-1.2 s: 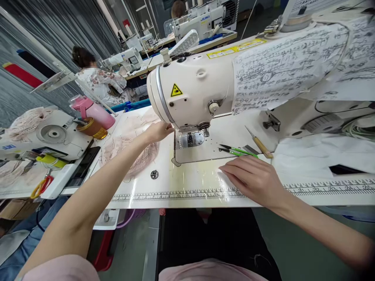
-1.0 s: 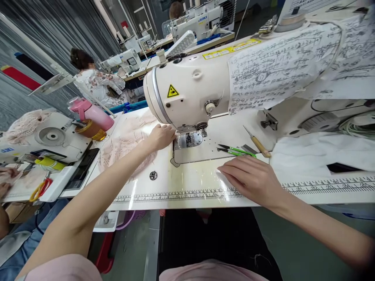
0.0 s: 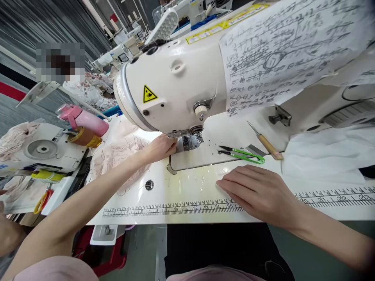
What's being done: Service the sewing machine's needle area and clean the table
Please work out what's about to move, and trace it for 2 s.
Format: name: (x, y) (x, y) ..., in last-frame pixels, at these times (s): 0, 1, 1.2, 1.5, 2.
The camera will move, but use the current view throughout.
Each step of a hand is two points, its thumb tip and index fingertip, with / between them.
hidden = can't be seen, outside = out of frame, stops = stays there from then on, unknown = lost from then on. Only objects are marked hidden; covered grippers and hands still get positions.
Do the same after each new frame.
left hand: (174, 145)/(171, 150) (172, 160)/(168, 166) (173, 157)/(172, 163) (179, 156)/(179, 159) (178, 154)/(177, 160)
right hand: (228, 182)/(221, 185) (228, 183)/(221, 188) (228, 183)/(220, 186) (205, 170)/(209, 168) (196, 149)/(201, 153)

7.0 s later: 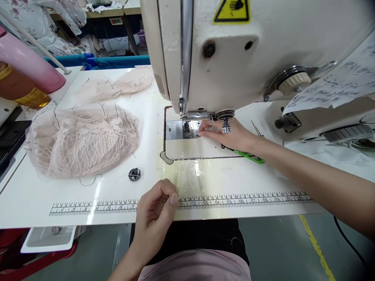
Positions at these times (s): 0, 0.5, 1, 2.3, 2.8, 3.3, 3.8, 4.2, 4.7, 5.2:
thin pale thread scraps: hidden hidden (180, 205) outside outside hidden outside (301, 221) hidden hidden
left hand: (172, 191)/(172, 208) (172, 191)/(172, 207) (174, 200)/(174, 215) outside/(299, 255) outside/(342, 264) outside/(349, 247) outside/(348, 263) outside/(352, 251) unknown
right hand: (198, 131)/(203, 136) (212, 146)/(213, 149) (210, 199)/(211, 198) outside outside unknown

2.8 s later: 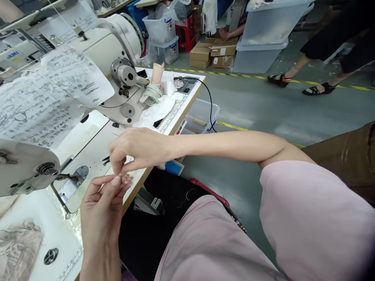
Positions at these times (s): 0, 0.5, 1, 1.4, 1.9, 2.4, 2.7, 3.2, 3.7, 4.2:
white wiping cloth: (148, 120) (148, 120) (148, 120) (148, 120) (148, 120) (148, 120) (148, 120) (133, 151) (120, 234) (110, 185)
thin pale thread scraps: (124, 179) (118, 163) (166, 164) (189, 147) hidden hidden hidden hidden hidden hidden
left hand: (119, 177)/(111, 179) (124, 172)/(116, 169) (159, 159)/(155, 162) (176, 157)/(169, 150) unknown
right hand: (119, 168)/(122, 173) (126, 88)/(115, 84) (170, 163)/(163, 159) (191, 144)/(189, 147) unknown

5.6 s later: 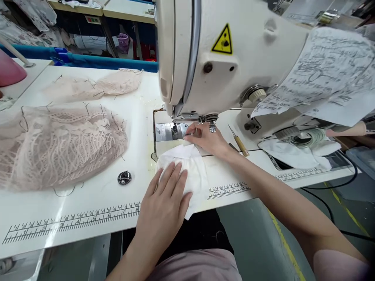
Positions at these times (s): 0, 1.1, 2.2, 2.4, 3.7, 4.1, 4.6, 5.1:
white wiping cloth: (186, 176) (185, 175) (183, 176) (182, 177) (203, 182) (200, 186) (189, 195) (174, 188)
left hand: (189, 189)/(188, 171) (187, 189)/(186, 171) (188, 189)/(186, 170) (188, 189)/(185, 170) (202, 203)/(195, 176) (187, 196)/(190, 186) (145, 226)/(157, 237) (112, 213)/(121, 211)

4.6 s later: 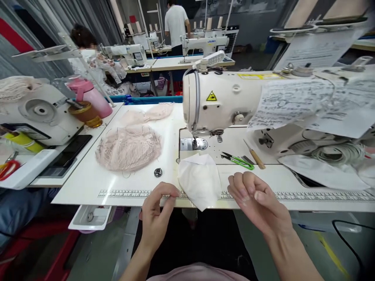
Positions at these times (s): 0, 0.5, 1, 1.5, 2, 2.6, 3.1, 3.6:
white wiping cloth: (199, 180) (191, 178) (178, 149) (190, 158) (184, 164) (184, 158) (190, 165) (202, 150)
left hand: (171, 193)/(178, 200) (154, 183)/(159, 184) (150, 178)/(152, 173) (152, 180)/(154, 175) (154, 180)/(156, 174) (156, 180)/(158, 175) (159, 180)/(161, 175) (159, 178)/(161, 173)
right hand: (250, 189)/(251, 196) (199, 188)/(192, 177) (167, 152)/(177, 138) (192, 184)/(191, 159) (182, 174)/(176, 154) (179, 168)/(180, 152) (187, 173)/(186, 156) (200, 149)/(199, 139)

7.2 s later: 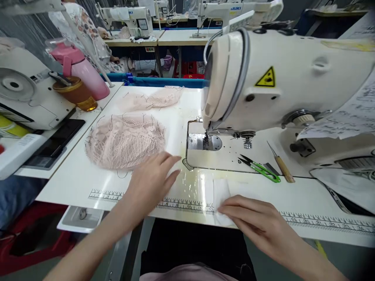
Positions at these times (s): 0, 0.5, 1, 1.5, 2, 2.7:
white wiping cloth: (227, 201) (238, 206) (240, 205) (238, 204) stops
left hand: (175, 174)/(178, 165) (185, 147)/(188, 149) (185, 151)/(188, 151) (186, 153)/(188, 157) (186, 155)/(187, 161) (187, 148)/(188, 154)
right hand: (233, 212)/(217, 212) (241, 217)/(228, 219) (241, 215)/(230, 217) stops

